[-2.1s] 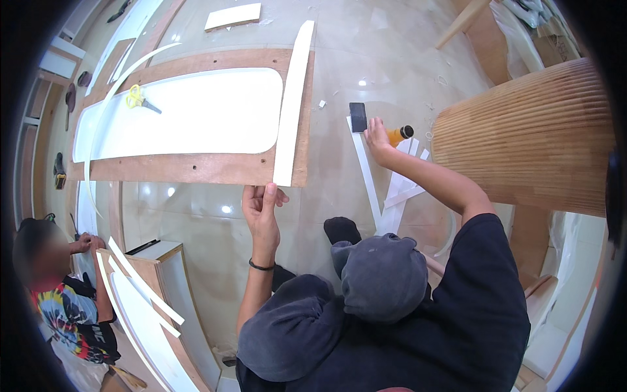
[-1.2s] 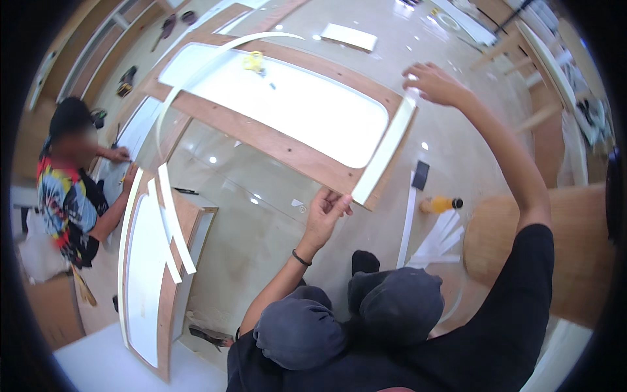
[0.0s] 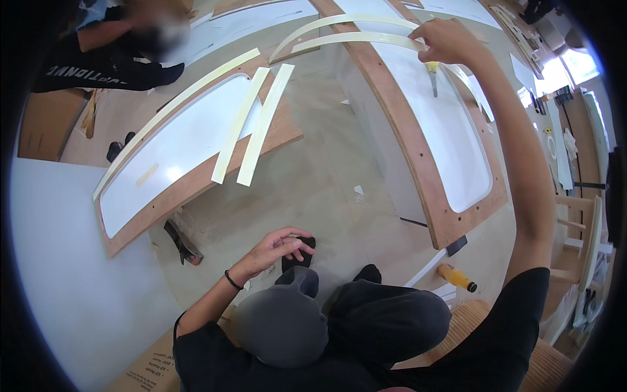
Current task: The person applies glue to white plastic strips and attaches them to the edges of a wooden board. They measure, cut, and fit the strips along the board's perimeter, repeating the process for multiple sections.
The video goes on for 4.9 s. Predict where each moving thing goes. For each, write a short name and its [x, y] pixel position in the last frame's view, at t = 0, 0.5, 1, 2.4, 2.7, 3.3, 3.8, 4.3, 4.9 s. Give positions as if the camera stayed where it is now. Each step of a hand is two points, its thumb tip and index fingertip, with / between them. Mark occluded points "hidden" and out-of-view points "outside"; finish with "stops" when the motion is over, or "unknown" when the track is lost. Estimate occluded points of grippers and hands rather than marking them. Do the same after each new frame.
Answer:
long cream edging strip: [392, 39] [374, 54] [413, 48] stops
short white edging strip: [427, 314] [427, 314] [427, 314] [464, 280] [475, 241] [468, 225] stops
left hand: [299, 241]/[310, 236] [253, 247]/[254, 213] [222, 178]/[233, 143] [399, 270]/[406, 255] [433, 262]/[421, 251] [428, 257]/[424, 250] [429, 246]/[426, 245] [432, 249]/[427, 247] [434, 239]/[428, 245]
right hand: [427, 56]/[415, 37] [365, 40]/[354, 3] [558, 280]/[560, 269] [458, 282]/[461, 269] [481, 239]/[475, 228] [476, 223]/[469, 212] [485, 212]/[489, 209] [486, 208]/[492, 203] [485, 207]/[491, 201]

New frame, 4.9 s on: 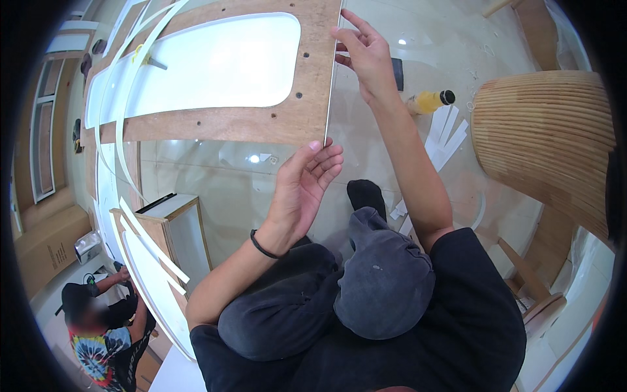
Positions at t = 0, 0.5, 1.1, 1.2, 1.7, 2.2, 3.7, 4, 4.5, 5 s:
short white edging strip: [332, 73] [334, 66] [335, 72] [334, 72] [336, 68] [337, 66] [343, 155] [364, 155] [352, 151] [376, 171]
left hand: [312, 142]/[329, 142] [318, 143]/[328, 146] [315, 144]/[327, 148] [314, 143]/[325, 148] [313, 144]/[324, 149] [311, 144]/[324, 148] [360, 174]/[354, 177] [340, 161]/[344, 190] [335, 152]/[354, 176] [362, 166]/[366, 205]
right hand: [333, 32]/[341, 15] [331, 31]/[340, 15] [333, 28]/[338, 13] [332, 28]/[338, 12] [330, 28]/[339, 12] [331, 22]/[338, 3] [406, 157]/[419, 140] [425, 179]/[442, 177] [437, 177]/[452, 174] [428, 138]/[416, 125]

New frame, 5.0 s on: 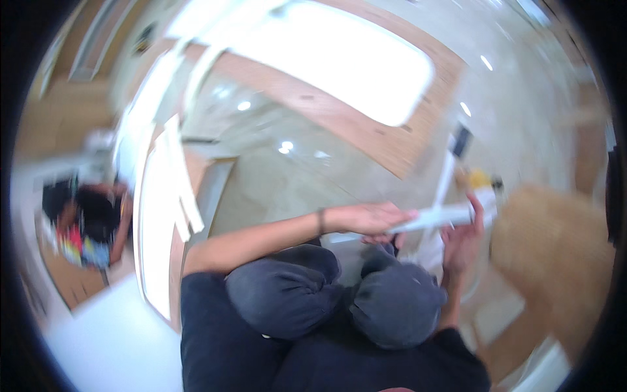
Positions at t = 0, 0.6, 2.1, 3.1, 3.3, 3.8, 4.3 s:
short white edging strip: [421, 220] [339, 209] [340, 350] [462, 293] [482, 299] [489, 298] [505, 300]
left hand: [415, 212]/[399, 244] [332, 208]/[330, 220] [143, 248]/[119, 237] [153, 303]/[125, 282] [175, 312]/[135, 284] [329, 330]/[344, 326] [411, 235]/[451, 198]
right hand: [471, 214]/[465, 199] [364, 201]/[361, 193] [406, 232]/[396, 216] [449, 297]/[449, 296] [448, 278]/[440, 276] [477, 293]/[480, 302] [438, 245]/[453, 252]

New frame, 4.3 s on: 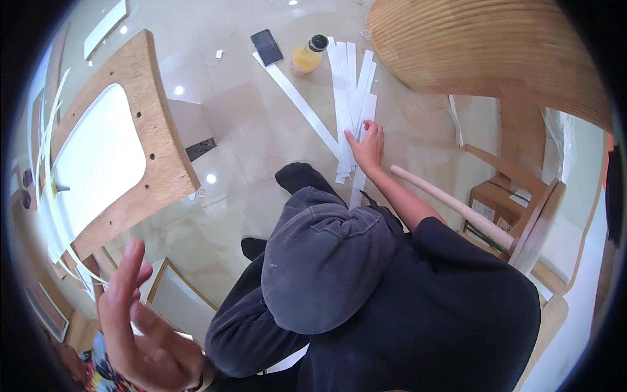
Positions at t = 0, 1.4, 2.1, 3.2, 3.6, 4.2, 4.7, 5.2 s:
white edging strip: [359, 122] [259, 123] [230, 202] [212, 205] [241, 143] [192, 177] [121, 276] [169, 300]
left hand: [135, 299]/[106, 262] [281, 144]/[272, 115] [249, 229]/[255, 212] [237, 239]/[248, 223] [236, 212]/[248, 210] [240, 212]/[251, 207] [167, 263]/[179, 251] [198, 316]/[199, 302]
right hand: [350, 130]/[368, 120] [285, 182]/[271, 157] [202, 154]/[208, 128] [172, 149]/[180, 134] [259, 36]/[251, 36] [113, 156]/[102, 135] [76, 277]/[50, 246] [117, 283]/[111, 267]

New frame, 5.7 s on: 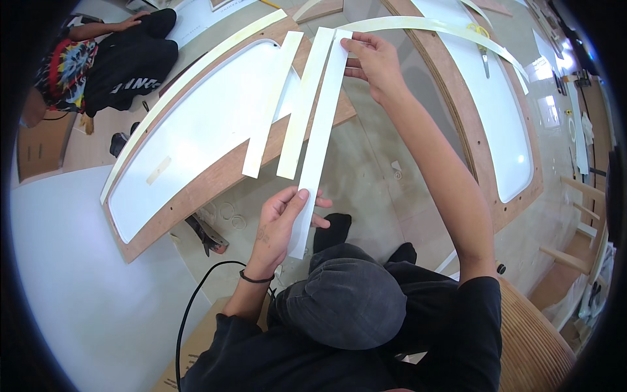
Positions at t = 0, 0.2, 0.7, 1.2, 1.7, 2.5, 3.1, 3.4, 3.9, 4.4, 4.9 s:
white edging strip: [318, 140] [319, 142] [317, 143] [316, 144] [314, 144] [314, 146] [376, 138] [529, 235] [485, 247] [489, 233] [488, 235]
left hand: [303, 189]/[319, 193] [302, 196]/[319, 200] [294, 185]/[305, 188] [292, 185]/[304, 190] [293, 186]/[303, 192] [291, 184]/[302, 190] [315, 216]/[321, 224] [444, 232]/[436, 238] [464, 268]/[456, 260] [475, 257]/[466, 248] [472, 259]/[464, 251]
right hand: [343, 42]/[348, 38] [342, 44]/[349, 39] [341, 43]/[350, 40] [341, 44]/[348, 41] [341, 45]/[349, 39] [339, 42]/[348, 37] [434, 41]/[435, 31] [603, 233]/[603, 215] [536, 220]/[532, 214] [541, 201]/[535, 193] [539, 198]/[534, 191]

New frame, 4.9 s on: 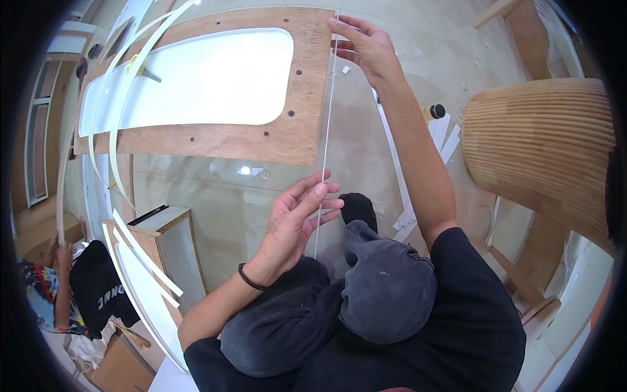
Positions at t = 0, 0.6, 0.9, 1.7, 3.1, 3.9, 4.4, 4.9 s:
white edging strip: [327, 132] [324, 133] [322, 133] [323, 131] [345, 113] [109, 169] [123, 171] [127, 157]
yellow-handled scissors: [143, 71] [143, 71] [143, 71] [143, 71] [143, 71] [143, 71] [143, 71] [202, 59]
left hand: [320, 185]/[329, 175] [316, 182]/[324, 177] [313, 179]/[322, 177] [314, 180]/[321, 178] [302, 200]/[298, 177] [150, 239]/[134, 235] [162, 247]/[142, 244] [159, 240]/[138, 236]
right hand: [330, 24]/[336, 22] [329, 23]/[335, 20] [329, 24]/[335, 21] [328, 24]/[336, 21] [421, 136]/[424, 128] [234, 71]/[228, 52] [193, 72]/[187, 61] [209, 55]/[192, 70]

